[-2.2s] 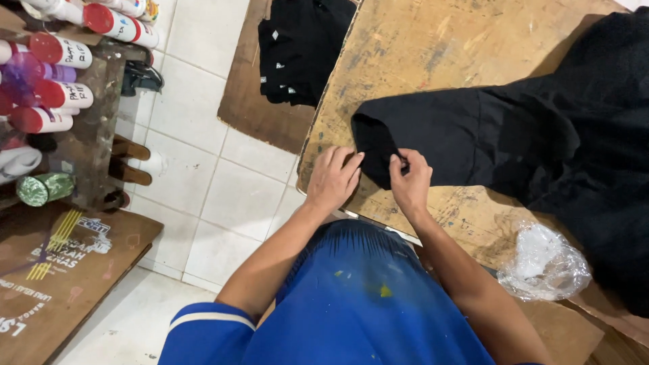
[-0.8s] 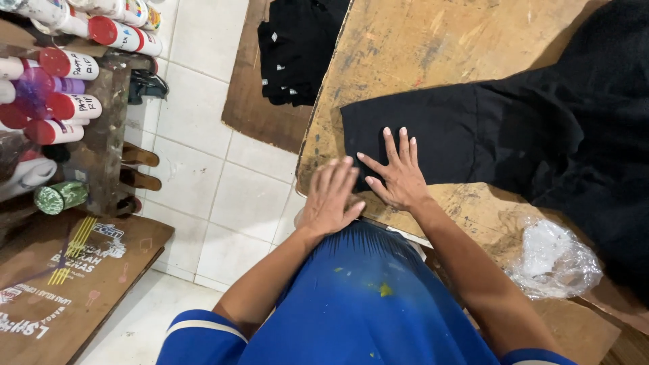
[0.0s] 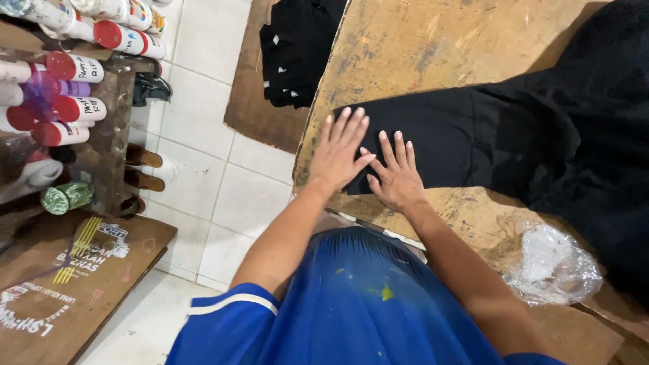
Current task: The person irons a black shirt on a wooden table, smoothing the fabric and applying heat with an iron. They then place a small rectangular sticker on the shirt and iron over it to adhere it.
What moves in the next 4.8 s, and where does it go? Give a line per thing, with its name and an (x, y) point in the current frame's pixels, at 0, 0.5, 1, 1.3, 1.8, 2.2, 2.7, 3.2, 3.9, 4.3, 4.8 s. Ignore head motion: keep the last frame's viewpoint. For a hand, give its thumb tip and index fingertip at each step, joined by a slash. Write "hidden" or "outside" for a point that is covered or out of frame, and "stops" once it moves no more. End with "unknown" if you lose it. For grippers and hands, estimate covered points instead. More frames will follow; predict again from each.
black shirt: (570, 139) (568, 138) (564, 137) (583, 131) stops
small rectangular logo sticker: hidden hidden hidden hidden hidden hidden hidden hidden (493, 320) (423, 264) (393, 191)
left hand: (374, 160)/(369, 122) (354, 185)/(342, 122) (387, 182)/(382, 135) (359, 192)/(345, 145) (291, 221)/(275, 207) (301, 192)/(290, 179) (343, 233)/(335, 215) (308, 268)/(296, 253) (426, 310)/(441, 288) (414, 269)/(412, 264) (389, 199)/(387, 183)
right hand: (370, 178)/(363, 150) (375, 159)/(375, 128) (403, 141)/(411, 108) (404, 142)/(411, 108) (427, 240)/(440, 224) (417, 289)/(422, 278) (517, 304)/(512, 298) (543, 267)/(547, 264) (504, 335)/(504, 324) (443, 269)/(439, 259) (397, 203)/(400, 190)

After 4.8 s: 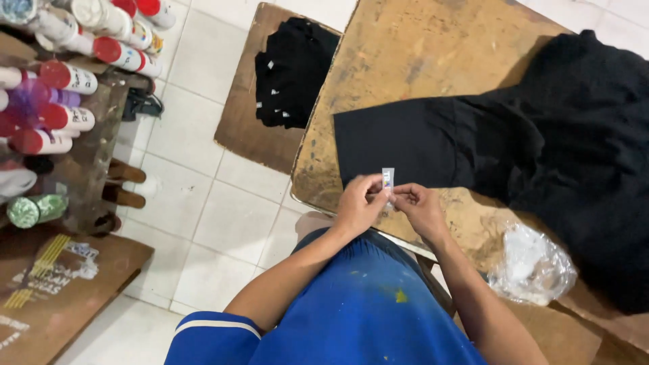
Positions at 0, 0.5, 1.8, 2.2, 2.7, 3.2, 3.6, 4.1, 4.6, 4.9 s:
small rectangular logo sticker: (388, 187) (386, 151) (372, 151) stops
left hand: (386, 192)/(383, 178) (376, 173)/(362, 138) (372, 174)/(360, 138) (373, 173)/(361, 137) (374, 174)/(361, 137) (374, 174)/(361, 138) (362, 176)/(373, 151) (363, 176)/(374, 151) (343, 192)/(347, 166) (341, 203)/(342, 178)
right hand: (391, 199)/(393, 188) (388, 158)/(390, 155) (376, 160)/(377, 159) (376, 159)/(376, 158) (376, 159)/(376, 158) (377, 158)/(377, 157) (376, 159)/(377, 159) (379, 160)/(376, 142) (374, 161)/(373, 143) (374, 161)/(373, 143)

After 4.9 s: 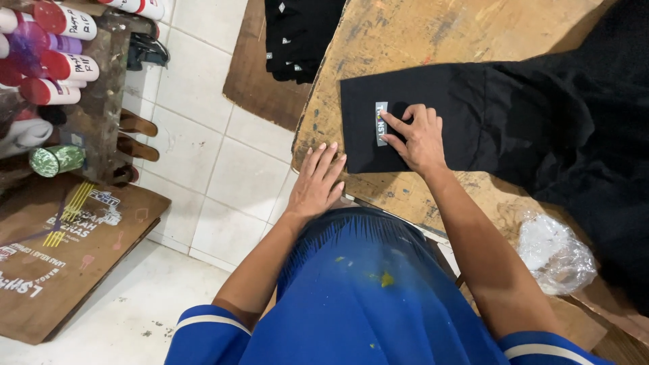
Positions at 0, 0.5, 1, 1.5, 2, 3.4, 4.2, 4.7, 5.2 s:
left hand: (343, 182)/(346, 155) (370, 169)/(378, 140) (370, 169)/(380, 139) (359, 183)/(366, 155) (331, 195)/(331, 171) (332, 190)/(334, 165) (332, 190)/(334, 166) (332, 189)/(334, 165) (368, 153)/(382, 127)

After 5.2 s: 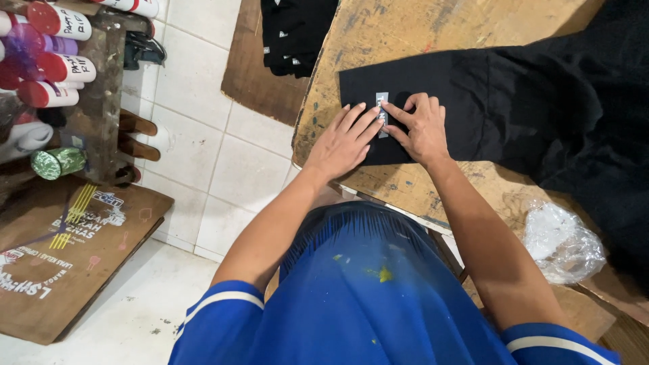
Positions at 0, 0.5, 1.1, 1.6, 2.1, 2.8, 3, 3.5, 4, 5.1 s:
electric clothes iron: hidden hidden (512, 353) (512, 353) (510, 353) (445, 240) (406, 190) (402, 174) (401, 172) (415, 134)
right hand: (385, 128)/(385, 106) (385, 131)/(386, 106) (438, 202)/(445, 189) (471, 334)/(476, 361) (492, 351)/(498, 360) (443, 240)/(450, 249) (400, 194)/(416, 206) (392, 175)/(411, 187) (398, 175)/(416, 184) (405, 135)/(432, 138)

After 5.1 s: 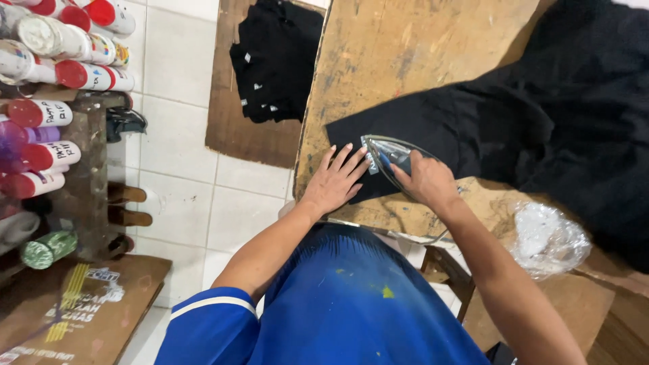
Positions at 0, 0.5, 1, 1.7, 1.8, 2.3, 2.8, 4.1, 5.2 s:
electric clothes iron: (400, 165) (400, 166) (398, 163) (402, 165) (409, 169) (399, 187) (401, 186) (415, 174) (404, 156)
left hand: (361, 184)/(370, 160) (360, 184)/(364, 163) (345, 187)/(345, 162) (348, 189)/(350, 160) stops
right hand: (392, 169)/(416, 167) (391, 173)/(411, 168) (387, 171)/(411, 170) (390, 174)/(414, 173) (403, 179)/(426, 178) (392, 195)/(410, 192) (388, 197)/(412, 194) (409, 183)/(431, 184) (390, 169)/(414, 162)

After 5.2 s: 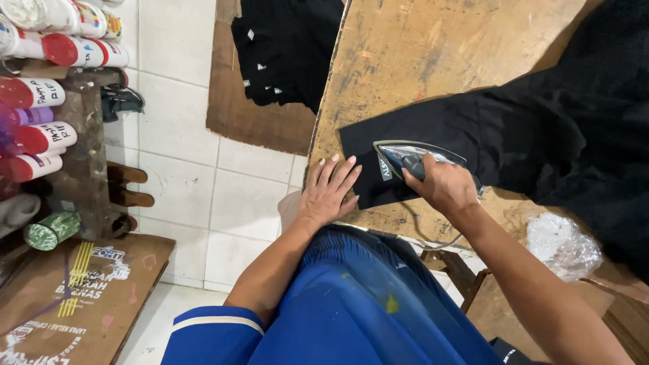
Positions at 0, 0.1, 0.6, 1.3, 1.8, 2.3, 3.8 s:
black shirt: (578, 135) (578, 135) (578, 135) (578, 135) (578, 135) (578, 135) (585, 123)
electric clothes iron: (418, 162) (417, 163) (438, 189) (511, 354) (558, 363) (518, 346) hidden
left hand: (358, 194)/(362, 167) (358, 195)/(361, 167) (352, 203)/(357, 175) (311, 236)/(301, 224) (328, 243)/(319, 226) (355, 256)/(355, 244) (356, 176)/(350, 181)
right hand: (403, 177)/(429, 169) (401, 176)/(429, 169) (432, 194)/(454, 198) outside outside (512, 359)/(509, 352) (567, 157)/(569, 156)

